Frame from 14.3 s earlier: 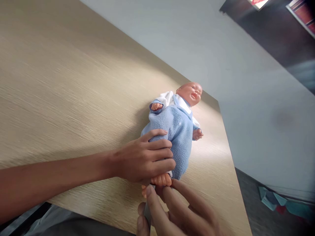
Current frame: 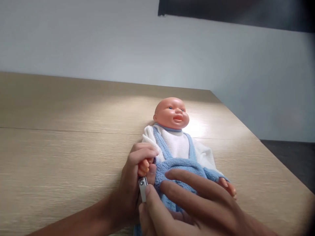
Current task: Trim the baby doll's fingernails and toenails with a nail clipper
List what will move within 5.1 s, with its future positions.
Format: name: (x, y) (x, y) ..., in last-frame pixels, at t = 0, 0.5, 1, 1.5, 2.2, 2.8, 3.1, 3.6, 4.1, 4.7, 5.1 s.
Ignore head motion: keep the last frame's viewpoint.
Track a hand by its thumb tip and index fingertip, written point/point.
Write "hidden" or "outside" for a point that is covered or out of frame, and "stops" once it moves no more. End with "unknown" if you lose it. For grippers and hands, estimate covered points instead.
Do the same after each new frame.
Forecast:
metal nail clipper: (143, 189) (194, 208) outside (283, 201) (282, 229) (263, 223) (250, 218) outside outside outside outside
left hand: (151, 166)/(156, 157) (154, 177)/(146, 180) (194, 187)/(188, 184) (224, 190)/(218, 191) (227, 191)/(210, 192) (227, 191)/(209, 193) (227, 191)/(209, 192) (232, 198)/(213, 192) stops

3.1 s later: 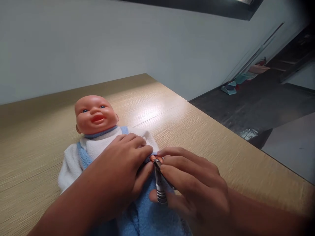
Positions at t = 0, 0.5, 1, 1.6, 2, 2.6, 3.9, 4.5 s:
metal nail clipper: (160, 180) (189, 175) (174, 189) (170, 188) (173, 185) (184, 175) (174, 183) (179, 185)
left hand: (156, 160)/(149, 169) (161, 164)/(153, 166) (162, 162)/(154, 165) (161, 163)/(153, 166) (160, 163)/(153, 167) (159, 154)/(153, 162) (159, 156)/(154, 163) (157, 151)/(152, 159)
right hand: (153, 194)/(156, 176) (186, 192)/(189, 161) (157, 203)/(170, 183) (158, 192)/(167, 178) (164, 198)/(170, 177) (173, 199)/(181, 165) (164, 195)/(170, 177) (166, 199)/(174, 175)

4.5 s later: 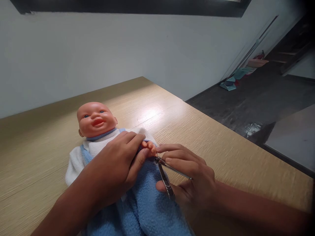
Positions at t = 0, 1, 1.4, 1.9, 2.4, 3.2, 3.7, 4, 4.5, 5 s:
metal nail clipper: (167, 174) (155, 174) (154, 174) (171, 168) (168, 168) (179, 144) outside hidden hidden hidden
left hand: (151, 148)/(147, 155) (151, 150)/(146, 155) (151, 151)/(146, 156) (154, 154)/(145, 154) (153, 153)/(146, 155) (156, 165)/(154, 149) outside/(158, 195) outside/(136, 191) unknown
right hand: (157, 186)/(162, 165) (146, 178)/(152, 170) (147, 179)/(149, 168) (161, 184)/(168, 159) (159, 183)/(163, 162) (167, 153)/(170, 145) unknown

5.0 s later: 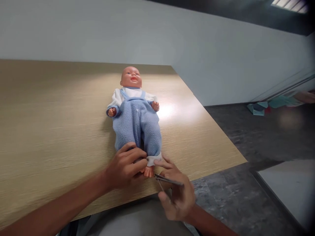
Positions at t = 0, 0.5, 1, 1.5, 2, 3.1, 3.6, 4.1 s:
metal nail clipper: (166, 183) (157, 196) (156, 191) (154, 192) (152, 192) (156, 189) (152, 192) (148, 191)
left hand: (150, 167)/(144, 167) (149, 170)/(143, 167) (148, 170)/(142, 167) (147, 169)/(142, 167) (146, 168)/(142, 167) (145, 172)/(145, 168) stops
right hand: (161, 192)/(165, 177) (153, 208)/(158, 191) (152, 193)/(155, 189) (151, 195)/(153, 191) (147, 197)/(152, 193) (150, 204)/(154, 183) (145, 210)/(153, 189) (139, 203)/(149, 185)

